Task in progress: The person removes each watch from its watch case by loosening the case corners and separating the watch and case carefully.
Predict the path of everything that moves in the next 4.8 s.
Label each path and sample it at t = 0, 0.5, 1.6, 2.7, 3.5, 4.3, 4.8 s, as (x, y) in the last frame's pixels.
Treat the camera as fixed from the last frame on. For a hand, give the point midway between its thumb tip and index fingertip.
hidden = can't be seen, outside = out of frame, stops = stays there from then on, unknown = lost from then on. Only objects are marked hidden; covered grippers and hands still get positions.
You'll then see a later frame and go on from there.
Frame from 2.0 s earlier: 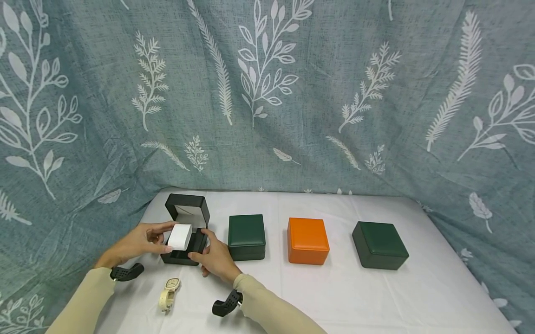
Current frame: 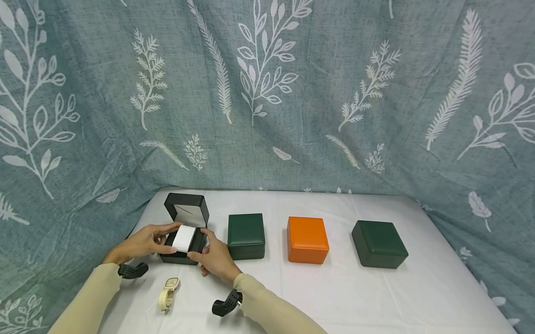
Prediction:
left hand: (189, 233) (188, 234) (189, 235) (204, 226) (226, 234) (237, 237) (238, 237)
right hand: (204, 238) (203, 238) (203, 238) (207, 240) (238, 231) (258, 229) (260, 230)

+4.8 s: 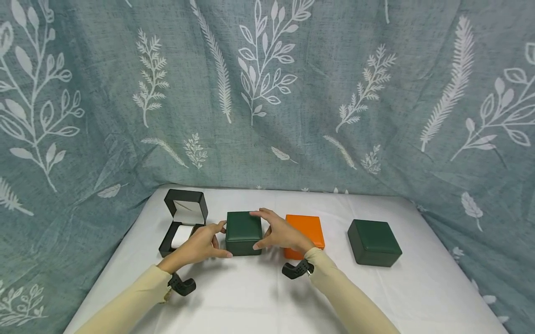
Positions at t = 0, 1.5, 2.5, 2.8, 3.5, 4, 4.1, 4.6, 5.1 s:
right hand: (258, 227) (259, 227) (258, 225) (258, 222) (260, 216) (260, 212) (260, 212) (261, 207) (260, 207)

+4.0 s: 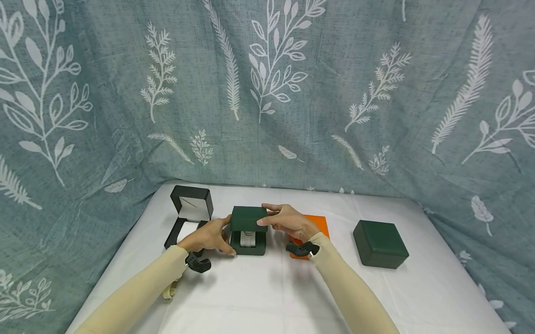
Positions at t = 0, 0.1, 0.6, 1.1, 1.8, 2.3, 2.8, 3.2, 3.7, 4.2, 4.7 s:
right hand: (267, 211) (266, 211) (268, 206) (266, 206) (269, 197) (271, 197) (273, 194) (272, 204) (269, 214) (266, 227) (264, 233)

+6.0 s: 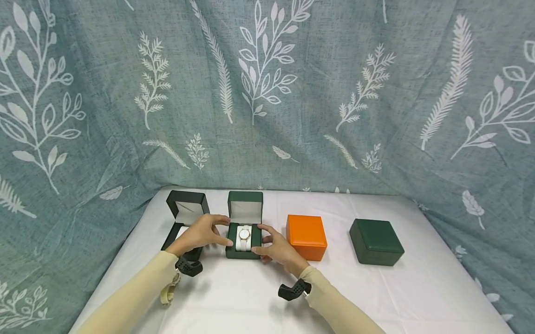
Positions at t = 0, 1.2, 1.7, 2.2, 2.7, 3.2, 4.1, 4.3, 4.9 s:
left hand: (240, 228) (248, 233) stops

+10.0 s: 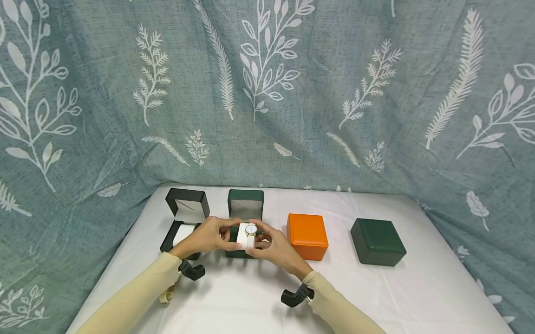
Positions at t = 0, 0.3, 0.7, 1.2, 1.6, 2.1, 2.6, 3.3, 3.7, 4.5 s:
round watch with white strap: (251, 233) (251, 233) (253, 235) (255, 235) (256, 238) (252, 246) (248, 256) (245, 267) (245, 270) (240, 276)
left hand: (251, 232) (250, 231) (248, 231) (244, 228) (244, 226) stops
right hand: (255, 232) (255, 233) (256, 234) (260, 234) (260, 238) (257, 245) (253, 254) (251, 264) (249, 268) (247, 268)

